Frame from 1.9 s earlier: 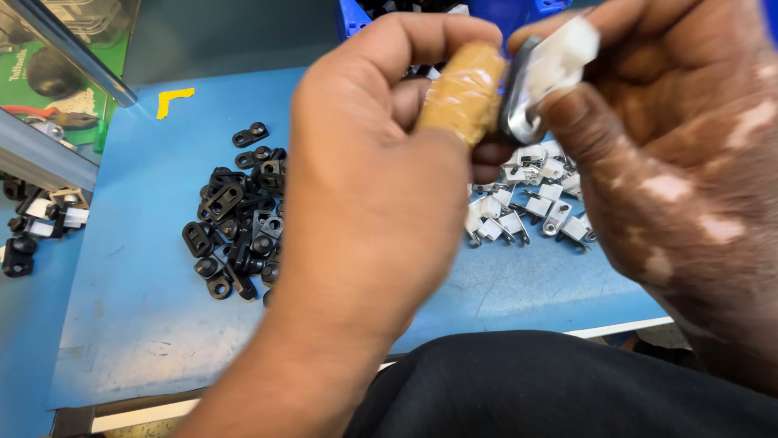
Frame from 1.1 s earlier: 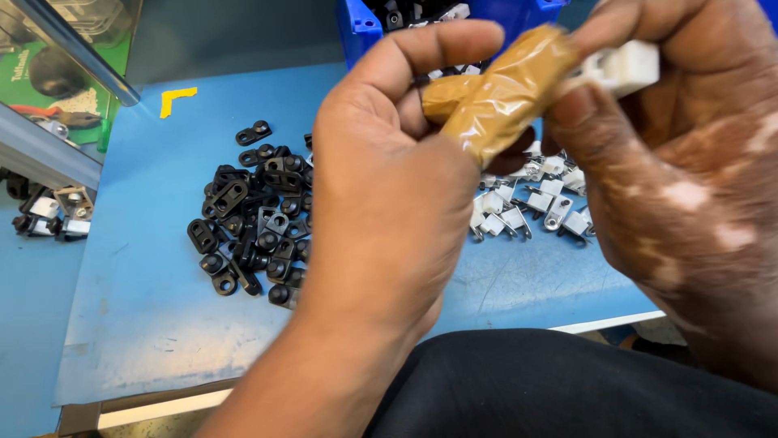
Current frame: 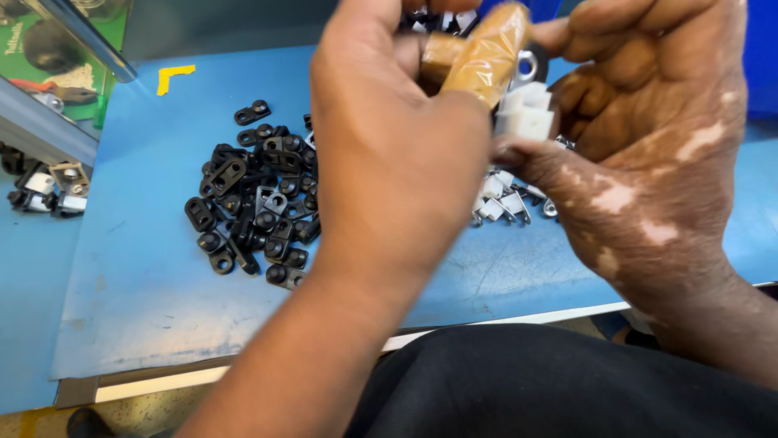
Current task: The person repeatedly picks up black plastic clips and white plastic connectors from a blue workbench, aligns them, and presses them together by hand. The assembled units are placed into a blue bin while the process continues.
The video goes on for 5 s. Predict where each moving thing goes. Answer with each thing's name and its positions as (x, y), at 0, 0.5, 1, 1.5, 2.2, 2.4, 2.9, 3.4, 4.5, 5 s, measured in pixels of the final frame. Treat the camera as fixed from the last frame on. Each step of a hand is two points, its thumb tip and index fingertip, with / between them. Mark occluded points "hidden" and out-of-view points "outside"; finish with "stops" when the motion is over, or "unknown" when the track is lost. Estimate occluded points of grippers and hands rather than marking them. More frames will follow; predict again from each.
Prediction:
white plastic connector: (525, 113) (510, 213) hidden hidden hidden hidden hidden hidden hidden hidden
white plastic connector: hidden (479, 205) (473, 203) (508, 118) (538, 111) (554, 56) (557, 79) (639, 43) (598, 88) (535, 199)
black plastic clip: hidden (395, 257) (407, 244) (474, 148) (520, 133) (545, 94) (523, 130) hidden (585, 36) (510, 195)
left hand: (509, 34)/outside (413, 174)/(404, 161) (415, 217)/(397, 212) (440, 128)/(464, 141) (481, 114)/(507, 117) (552, 80)/(552, 18) (523, 70)/(527, 46) (550, 64)/(532, 33) (537, 103)/(523, 38) (476, 191)/(488, 139)
right hand: (522, 159)/(602, 45) (515, 203)/(519, 160) (479, 220)/(472, 190) (522, 147)/(531, 109) (552, 129)/(533, 87) (562, 84)/(552, 48) (554, 108)/(588, 53) (591, 53)/(620, 34) (556, 158)/(643, 88) (507, 257)/(497, 188)

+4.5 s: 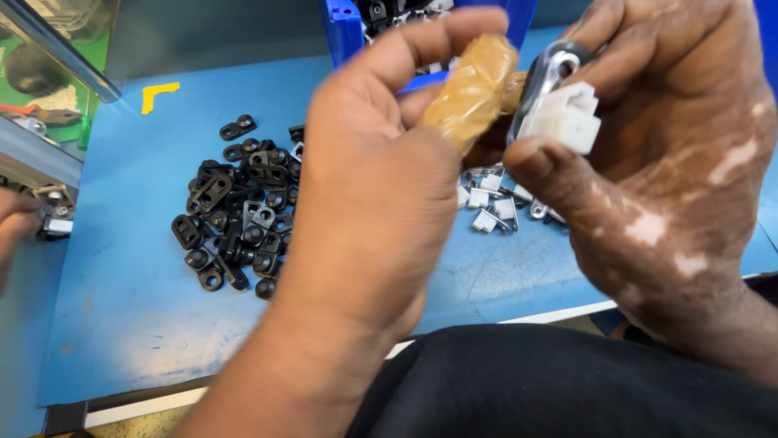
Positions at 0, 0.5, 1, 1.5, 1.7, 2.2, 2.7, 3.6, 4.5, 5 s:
white plastic connector: (562, 116) (518, 212) hidden hidden hidden hidden hidden hidden hidden hidden
black plastic clip: (541, 75) (493, 211) hidden hidden hidden hidden hidden hidden hidden hidden
white plastic connector: hidden hidden (478, 210) (491, 151) (512, 127) (510, 112) (504, 104) (544, 71) (613, 42) (544, 97)
black plastic clip: hidden hidden (396, 207) (459, 189) (475, 171) (475, 124) (477, 130) (503, 146) (527, 62) (511, 118)
left hand: (509, 128)/(493, 67) (459, 209)/(468, 158) (405, 213)/(397, 188) (433, 160)/(458, 161) (443, 156)/(467, 139) (434, 119)/(473, 151) (439, 130)/(469, 120) (477, 105)/(471, 72) (496, 59)/(489, 23) (499, 69)/(488, 12)
right hand: (527, 181)/(605, 112) (493, 270)/(481, 203) (497, 227)/(489, 202) (500, 173)/(503, 146) (515, 152)/(524, 110) (525, 139)/(523, 97) (513, 114)/(502, 76) (511, 117)/(550, 61) (561, 81)/(572, 84) (544, 122)/(560, 64)

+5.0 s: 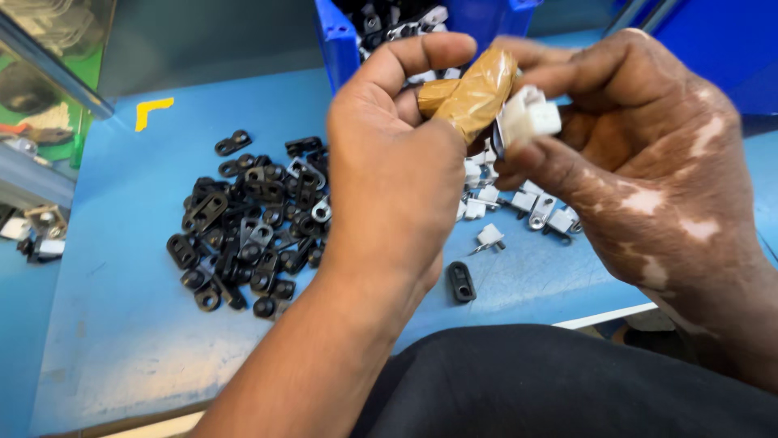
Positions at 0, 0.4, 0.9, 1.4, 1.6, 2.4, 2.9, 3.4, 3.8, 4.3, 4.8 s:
white plastic connector: (529, 118) (530, 133) (521, 142) (504, 179) (499, 205) hidden hidden hidden hidden hidden hidden
black plastic clip: (498, 136) (532, 84) (509, 117) (501, 142) (474, 200) hidden hidden hidden hidden hidden hidden
white plastic connector: (490, 237) (490, 237) (490, 237) (488, 229) (487, 227) (485, 221) (492, 168) (499, 152) (514, 112) (548, 121) (555, 103)
black plastic clip: (461, 282) (461, 282) (461, 282) (461, 282) (461, 282) (422, 218) (489, 206) (467, 150) (491, 143) (499, 137) (508, 131)
left hand: (486, 89)/(475, 34) (491, 126)/(497, 60) (480, 131)/(479, 66) (472, 125)/(474, 71) (426, 196)/(438, 165) (415, 227)/(405, 217) (458, 190)/(461, 181) (437, 157)/(469, 178) (485, 155)/(484, 109) (491, 147)/(482, 91) (473, 131)/(478, 100)
right hand: (530, 142)/(544, 86) (491, 173)/(568, 100) (492, 188)/(568, 134) (481, 210)/(521, 156) (471, 246)/(482, 191) (478, 242)/(480, 210) (493, 184)/(490, 155) (506, 163)/(503, 119) (514, 132)/(507, 101) (521, 158)/(562, 96) (543, 123)/(580, 86)

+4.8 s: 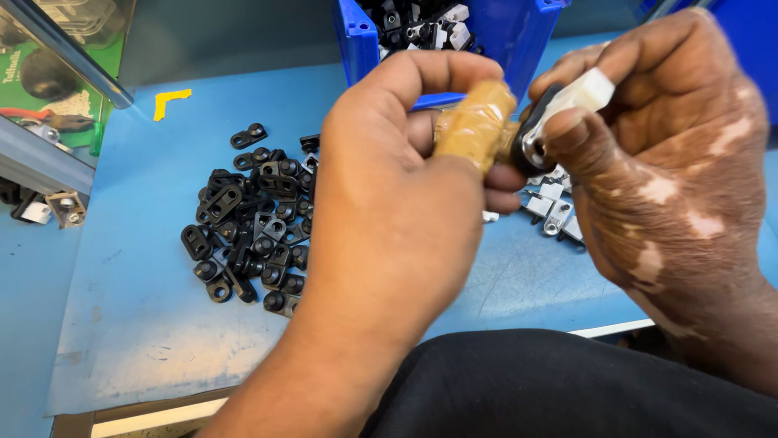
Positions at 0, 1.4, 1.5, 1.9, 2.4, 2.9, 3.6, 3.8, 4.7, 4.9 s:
white plastic connector: (576, 102) (626, 93) (645, 112) (616, 122) (520, 113) hidden hidden hidden hidden hidden
black plastic clip: (532, 131) (594, 65) (585, 137) (637, 70) (503, 112) hidden hidden hidden hidden hidden
white plastic connector: hidden hidden hidden hidden (431, 190) (428, 206) (530, 109) (531, 105) (515, 76) (506, 68)
black plastic clip: hidden hidden hidden hidden hidden (387, 196) (480, 157) (478, 123) (481, 90) (475, 55)
left hand: (488, 129)/(493, 97) (550, 46)/outside (580, 69)/(573, 8) (606, 63)/outside (417, 227)/(413, 213) (385, 217)/(386, 184) (445, 142)/(468, 123) (444, 112)/(485, 142) (509, 72)/outside (463, 105)/(456, 46)
right hand: (563, 123)/(602, 85) (576, 153)/(652, 75) (570, 148)/(662, 52) (564, 173)/(668, 104) (554, 132)/(566, 83) (441, 215)/(428, 192) (530, 142)/(536, 102) (538, 137)/(547, 88) (519, 93)/(515, 55) (517, 105)/(529, 54)

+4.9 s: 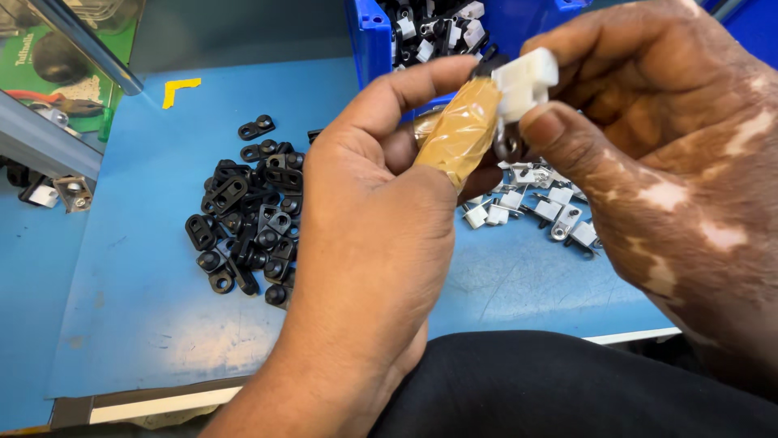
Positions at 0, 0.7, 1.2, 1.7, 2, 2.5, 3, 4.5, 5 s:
white plastic connector: (524, 84) (514, 110) (519, 82) (523, 107) (544, 115) (584, 84) (564, 119) hidden hidden
black plastic clip: (490, 67) (491, 151) (518, 147) (486, 170) (496, 142) (515, 90) (530, 108) hidden hidden
white plastic connector: hidden hidden hidden hidden hidden hidden hidden (503, 171) (535, 136)
black plastic clip: hidden hidden hidden hidden hidden hidden hidden (423, 182) (498, 132)
left hand: (476, 118)/(471, 57) (462, 121)/(471, 96) (527, 80)/(522, 50) (471, 139)/(465, 61) (491, 132)/(478, 104) (489, 97)/(475, 48) (487, 116)/(495, 45) (412, 168)/(421, 153) (467, 131)/(500, 161)
right hand: (532, 119)/(546, 67) (523, 135)/(522, 82) (538, 111)/(527, 72) (502, 143)/(542, 94) (527, 135)/(553, 93) (541, 97)/(545, 81) (553, 154)/(598, 93) (516, 171)/(503, 161) (544, 151)/(545, 116)

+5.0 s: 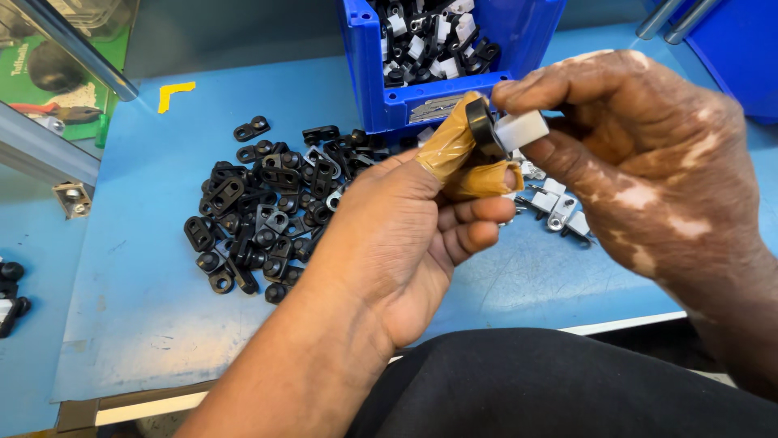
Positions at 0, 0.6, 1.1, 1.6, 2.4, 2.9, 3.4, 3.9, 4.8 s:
white plastic connector: (520, 130) (528, 93) (559, 70) (574, 90) (520, 132) (499, 184) hidden hidden hidden
black plastic clip: (484, 128) (493, 85) (510, 108) (518, 97) (532, 77) (478, 189) hidden hidden hidden
white plastic connector: (496, 218) (496, 218) (496, 218) (496, 218) (496, 218) (495, 211) (495, 207) (509, 124) (547, 114)
black plastic clip: (425, 253) (425, 253) (425, 253) (425, 253) (425, 253) (425, 253) (405, 229) (467, 128) (494, 179)
left hand: (453, 127)/(487, 157) (478, 130)/(472, 83) (472, 129)/(470, 89) (460, 120)/(454, 77) (486, 130)/(479, 54) (441, 191)/(447, 163) (415, 220)/(419, 202) (435, 137)/(468, 157) (485, 147)/(495, 75)
right hand: (529, 145)/(530, 110) (508, 134)/(549, 67) (530, 92)/(567, 51) (517, 92)/(532, 75) (483, 190)/(557, 110) (489, 191)/(497, 146) (487, 213)/(478, 199) (507, 136)/(514, 85) (559, 149)/(596, 94)

